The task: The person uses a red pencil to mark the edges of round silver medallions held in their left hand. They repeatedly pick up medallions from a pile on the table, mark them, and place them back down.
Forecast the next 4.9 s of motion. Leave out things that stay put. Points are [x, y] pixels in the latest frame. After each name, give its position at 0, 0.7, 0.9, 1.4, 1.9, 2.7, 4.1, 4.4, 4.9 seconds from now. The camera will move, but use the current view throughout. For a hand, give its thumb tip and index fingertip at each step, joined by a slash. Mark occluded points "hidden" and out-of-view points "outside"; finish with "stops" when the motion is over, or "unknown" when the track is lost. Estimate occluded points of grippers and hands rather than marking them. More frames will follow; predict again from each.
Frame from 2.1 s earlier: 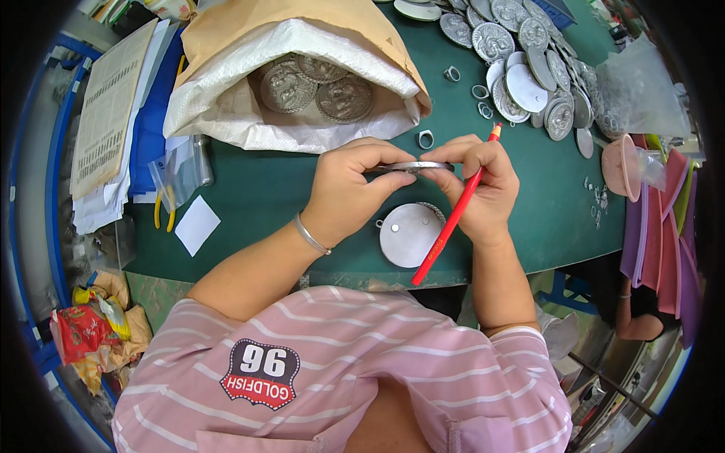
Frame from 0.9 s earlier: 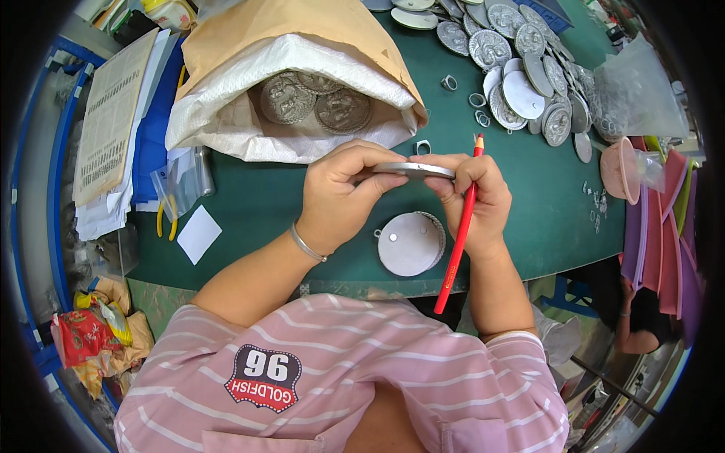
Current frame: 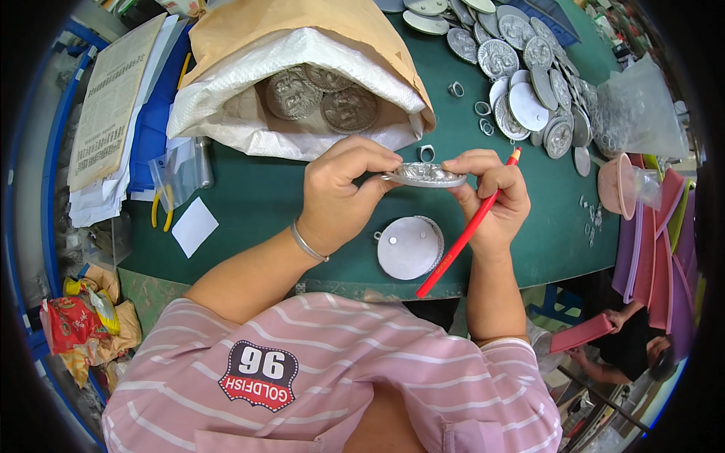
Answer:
red pencil: [470, 226] [451, 225] [449, 226] [516, 259] [505, 251] [421, 222] [507, 200] [506, 214] [461, 234]
round silver medallion: [425, 174] [414, 183] [411, 186] [411, 198] [412, 202] [403, 189] [430, 177] [437, 170] [384, 178]
left hand: [389, 176]/[393, 164] [401, 190]/[404, 180] [404, 192]/[402, 183] [402, 204]/[400, 198] [400, 205]/[400, 199] [406, 194]/[400, 188] [386, 145]/[417, 162] [367, 122]/[423, 150] [334, 108]/[423, 139]
right hand: [445, 182]/[482, 192] [429, 185]/[458, 194] [437, 183]/[460, 187] [467, 211]/[474, 218] [444, 200]/[453, 211] [430, 194]/[433, 197] [465, 151]/[481, 160] [474, 152]/[493, 163] [454, 164]/[471, 181]

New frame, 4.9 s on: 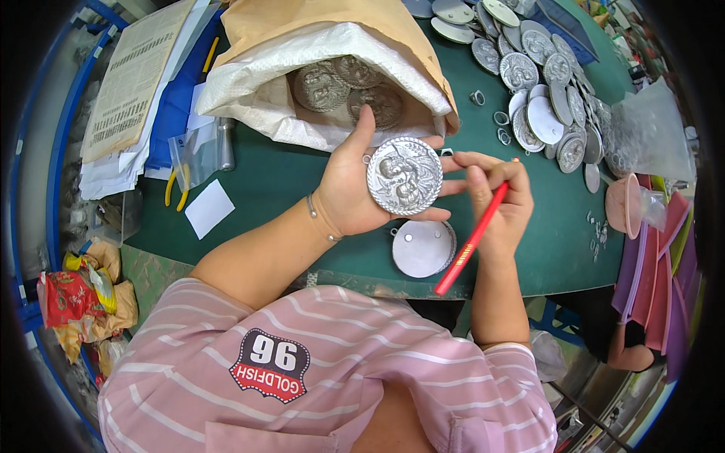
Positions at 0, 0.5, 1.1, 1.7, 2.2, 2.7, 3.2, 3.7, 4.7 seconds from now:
red pencil: [475, 236] [456, 237] [527, 157] [537, 205] [472, 229] [510, 232] [456, 235] [476, 233] [531, 228]
round silver medallion: [404, 176] [414, 189] hidden hidden hidden hidden hidden hidden hidden
round silver medallion: [544, 119] [544, 119] [544, 118] [475, 144] [439, 172] [431, 183] [425, 184] [457, 173] [418, 182]
left hand: [362, 103]/[444, 141] [382, 112]/[447, 155] [308, 35]/[329, 27] [437, 185]/[440, 156] [419, 165]/[424, 149] [410, 154]/[431, 158] [405, 149]/[426, 158] [425, 154]/[441, 164] [416, 188]/[411, 181]
right hand: [472, 167]/[487, 185] [442, 186]/[470, 193] [531, 141]/[551, 138] [511, 138]/[525, 156] [450, 183]/[485, 189] [479, 169]/[497, 179] [437, 199]/[470, 207] [461, 179]/[496, 192] [502, 176]/[498, 167]

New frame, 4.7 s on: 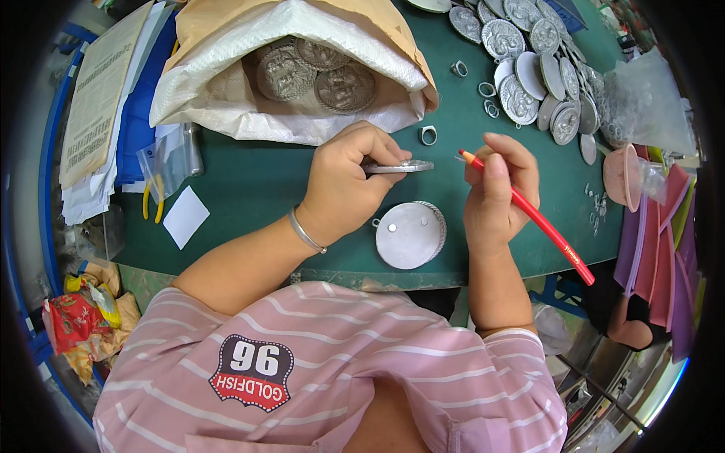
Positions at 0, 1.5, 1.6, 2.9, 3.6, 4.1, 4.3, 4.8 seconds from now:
red pencil: [528, 211] [456, 226] [455, 223] [520, 183] [465, 228] [481, 217] [482, 217] [514, 197]
round silver medallion: [399, 166] [396, 170] [401, 172] [419, 158] [403, 156] [414, 153] [414, 150] [429, 149]
left hand: [398, 172]/[391, 166] [406, 172]/[400, 150] [405, 173]/[400, 151] [382, 126]/[393, 143] [359, 105]/[409, 125] [389, 126]/[411, 141] [389, 131]/[407, 129] [405, 161]/[413, 109]
right hand: [492, 154]/[488, 144] [409, 190]/[438, 182] [409, 187]/[437, 182] [473, 132]/[483, 132] [414, 179]/[454, 185] [439, 161]/[471, 166] [438, 165]/[472, 166] [468, 136]/[483, 138]

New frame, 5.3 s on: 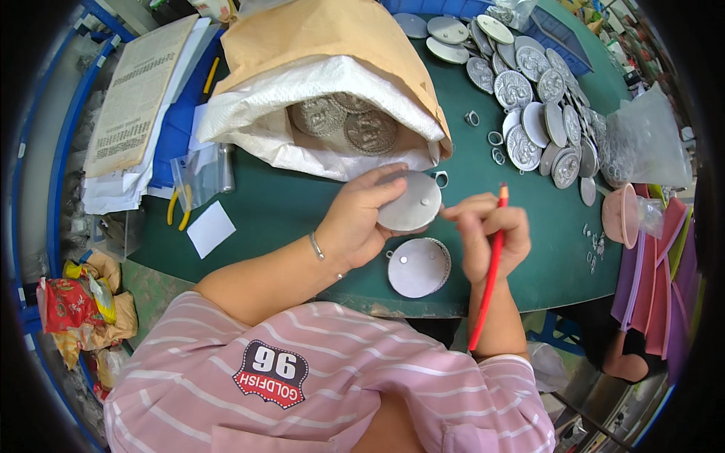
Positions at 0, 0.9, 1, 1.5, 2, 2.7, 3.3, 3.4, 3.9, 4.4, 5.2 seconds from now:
red pencil: [492, 267] [551, 157] [544, 209] [473, 250] [493, 244] outside [438, 39] [469, 22] [542, 199] [485, 233] [489, 238]
round silver medallion: [555, 123] [568, 120] [520, 134] [432, 195] [441, 208] hidden hidden hidden hidden hidden hidden
round silver medallion: [410, 25] [410, 25] [410, 25] [410, 25] [410, 25] [410, 25] [425, 14] [446, 17] [461, 139] [418, 179] [414, 184]
left hand: [396, 169]/[412, 165] [416, 184]/[409, 142] [426, 199]/[421, 153] [420, 210]/[423, 189] [414, 193]/[412, 168] [416, 186]/[420, 174] [426, 179]/[432, 174] [426, 179]/[432, 174] [430, 178]/[433, 147] [415, 183]/[416, 162] [411, 199]/[411, 169]
right hand: [455, 211]/[479, 225] [571, 124]/[581, 139] [549, 139]/[563, 157] [451, 201]/[485, 210] [463, 182]/[489, 187] outside [436, 16]/[446, 15] [464, 16]/[475, 19] [491, 142]/[509, 160] [444, 176]/[479, 184] [440, 193]/[476, 187]

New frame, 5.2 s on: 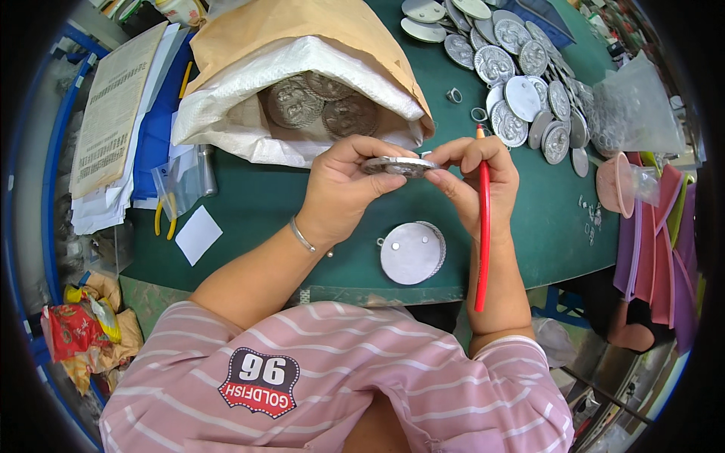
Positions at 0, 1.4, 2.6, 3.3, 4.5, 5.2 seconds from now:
red pencil: [484, 217] [503, 242] [498, 244] [490, 225] [512, 215] [519, 207]
round silver medallion: [399, 166] [392, 175] [394, 176] [417, 157] [404, 171] [409, 174]
left hand: [399, 184]/[396, 153] [386, 153]/[408, 150] [386, 155]/[408, 150] [372, 132]/[408, 138] [390, 180]/[386, 176] [392, 185]/[390, 180]
right hand: [428, 174]/[465, 165] [445, 189]/[459, 198] [433, 191]/[446, 199] [435, 173]/[482, 170] [465, 156]/[471, 179] [473, 157]/[475, 171]

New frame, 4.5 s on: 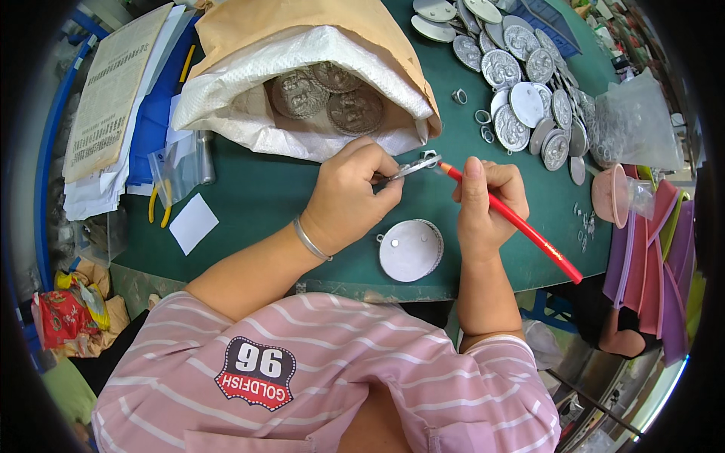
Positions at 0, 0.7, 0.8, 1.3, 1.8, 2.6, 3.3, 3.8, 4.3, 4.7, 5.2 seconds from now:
red pencil: [512, 219] [519, 211] [535, 210] [503, 203] [502, 194] [495, 200] [496, 200] [501, 197] [503, 203] [492, 197] [512, 113]
round silver medallion: [410, 169] [415, 173] [427, 171] [438, 169] [433, 172] [427, 153] [418, 157] [417, 163] [434, 166] [412, 172] hidden
left hand: [392, 177]/[389, 172] [395, 182]/[393, 177] [397, 182]/[396, 176] [403, 184]/[399, 177] [392, 150]/[402, 147] [369, 134]/[384, 130] [392, 152]/[383, 132] [383, 144]/[383, 135] [397, 147]/[400, 152] [386, 153]/[387, 152] [350, 112]/[357, 89]
right hand: [470, 158]/[474, 181] [478, 159]/[478, 174] [518, 149]/[500, 150] [471, 185]/[466, 149] [471, 144]/[457, 145] [431, 207]/[483, 135] [463, 173]/[477, 133] [444, 198]/[484, 148] [470, 140]/[486, 155] [470, 135]/[486, 150] [506, 104]/[535, 103]

